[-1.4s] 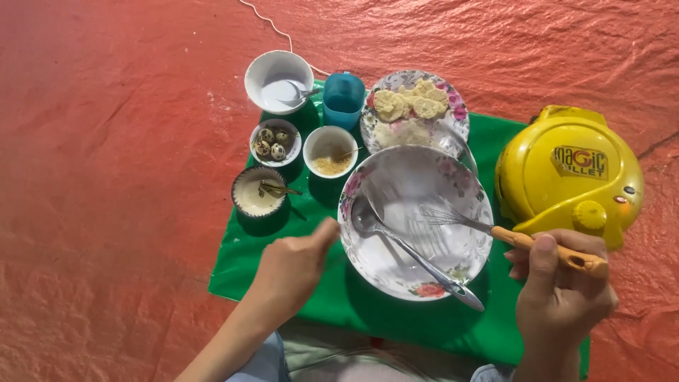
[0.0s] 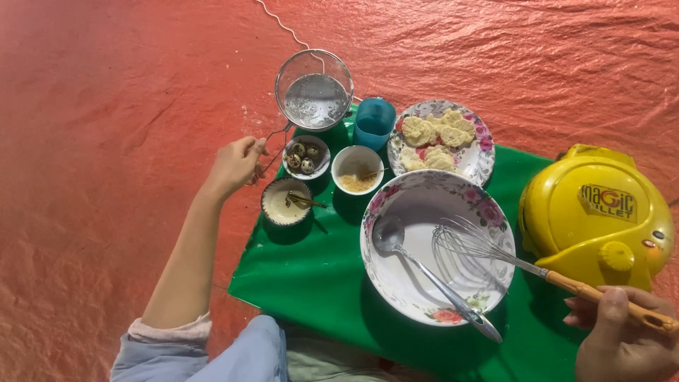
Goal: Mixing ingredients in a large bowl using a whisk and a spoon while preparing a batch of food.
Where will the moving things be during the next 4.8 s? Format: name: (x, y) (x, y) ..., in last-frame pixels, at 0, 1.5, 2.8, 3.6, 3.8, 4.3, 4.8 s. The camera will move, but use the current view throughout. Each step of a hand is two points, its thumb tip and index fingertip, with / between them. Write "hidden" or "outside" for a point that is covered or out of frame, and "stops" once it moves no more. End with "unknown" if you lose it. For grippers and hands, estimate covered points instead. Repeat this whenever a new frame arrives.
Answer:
metal mesh sieve: (311, 95) (325, 99) stops
wire whisk with wooden handle: (539, 272) (537, 272) (527, 278) (534, 285) (541, 286) (496, 262) (454, 254)
metal ladle spoon: (431, 275) (431, 275) (359, 240) (372, 224) (366, 214) (406, 265) (430, 276)
left hand: (263, 141)/(265, 159) (359, 249)/(344, 229) (352, 233)/(352, 225) (388, 222)/(400, 202) (386, 214)/(392, 191) (435, 269)/(439, 271) (456, 285)/(464, 259)
right hand: (625, 288)/(623, 290) (617, 299)/(584, 286) (602, 304)/(572, 294) (590, 311)/(578, 306) (599, 321)/(588, 311) (516, 287)/(528, 276) (452, 312)/(493, 281)

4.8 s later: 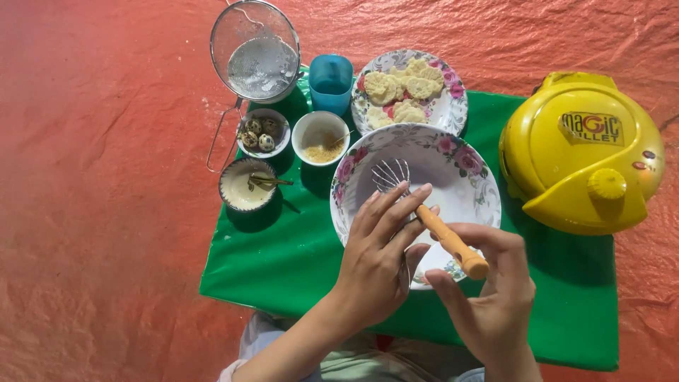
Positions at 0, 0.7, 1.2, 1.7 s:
wire whisk with wooden handle: (420, 210) (354, 194) (314, 212) (306, 216)
metal ladle spoon: (407, 243) (446, 254) (484, 263) (442, 223)
left hand: (426, 243)/(433, 214) (385, 225)/(374, 198) (299, 197)/(297, 194) (265, 209)/(279, 203)
right hand: (426, 273)/(466, 232) (475, 256)/(480, 253) (550, 248)/(510, 264) (468, 232)/(444, 243)

